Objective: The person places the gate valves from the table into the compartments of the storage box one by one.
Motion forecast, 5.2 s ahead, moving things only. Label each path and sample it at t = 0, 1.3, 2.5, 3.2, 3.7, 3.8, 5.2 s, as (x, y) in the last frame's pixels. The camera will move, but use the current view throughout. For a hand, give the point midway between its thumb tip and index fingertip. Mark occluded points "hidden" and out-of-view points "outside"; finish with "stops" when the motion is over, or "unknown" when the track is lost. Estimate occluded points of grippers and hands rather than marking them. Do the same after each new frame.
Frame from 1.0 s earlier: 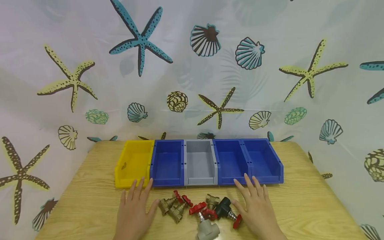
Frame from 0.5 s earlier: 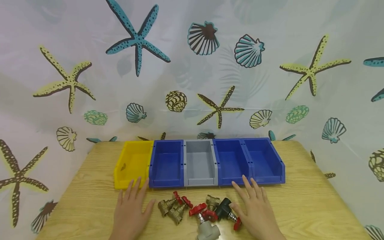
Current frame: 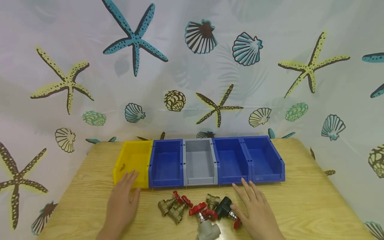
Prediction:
black gate valve with red handwheel: (226, 208) (226, 208) (226, 208) (226, 208) (225, 208) (225, 208) (249, 188)
left hand: (143, 177) (120, 165) stops
right hand: (230, 191) (232, 193) (225, 207) (232, 220) (232, 220) (232, 221) (253, 198)

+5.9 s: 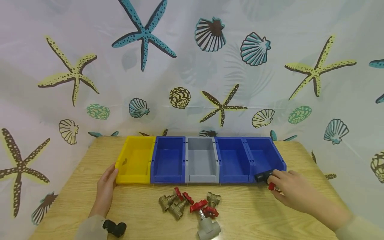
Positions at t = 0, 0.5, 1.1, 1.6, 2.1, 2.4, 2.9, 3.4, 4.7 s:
black gate valve with red handwheel: (265, 178) (266, 172) (262, 165) (259, 160) (257, 158) (257, 158) (258, 159) (257, 160) (260, 163)
right hand: (268, 186) (269, 178) (265, 170) (262, 164) stops

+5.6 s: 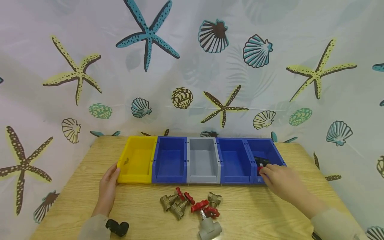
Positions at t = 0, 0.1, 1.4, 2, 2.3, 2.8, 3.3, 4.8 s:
right hand: (259, 173) (256, 176) (225, 203) (212, 205) (208, 205) (208, 205) (210, 207) (215, 208)

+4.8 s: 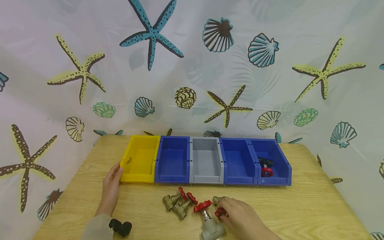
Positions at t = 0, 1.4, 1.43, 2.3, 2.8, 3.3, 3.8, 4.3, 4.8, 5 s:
brass gate valve with red handwheel: (218, 205) (238, 193) (238, 192) (239, 173) (238, 164) (239, 159) (238, 157) (236, 154) (230, 154) (228, 155)
right hand: (218, 208) (238, 195) (238, 194) (239, 175) (238, 165) (238, 159) (237, 155) (236, 153) (231, 154) (230, 153)

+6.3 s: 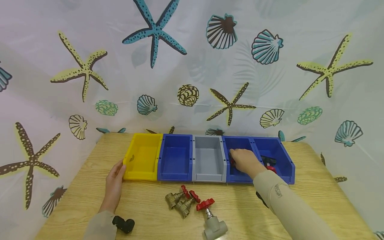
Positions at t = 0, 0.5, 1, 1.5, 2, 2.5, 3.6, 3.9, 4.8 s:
right hand: (233, 159) (233, 159) (236, 159) (235, 165) (231, 177) (223, 183) (204, 198) (202, 200) (202, 201)

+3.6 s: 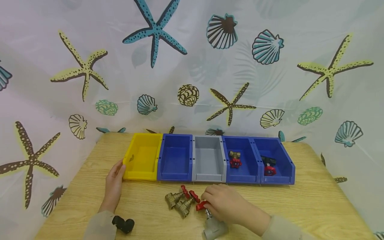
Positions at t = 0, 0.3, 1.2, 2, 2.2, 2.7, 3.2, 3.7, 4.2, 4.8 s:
gray gate valve with red handwheel: (212, 222) (212, 223) (212, 222) (214, 222) (214, 222) (214, 221) (214, 215) (216, 202) (216, 187) (213, 171)
right hand: (204, 198) (202, 200) (202, 201) (207, 200) (208, 200) (210, 199) (211, 194) (213, 184) (214, 172) (211, 157)

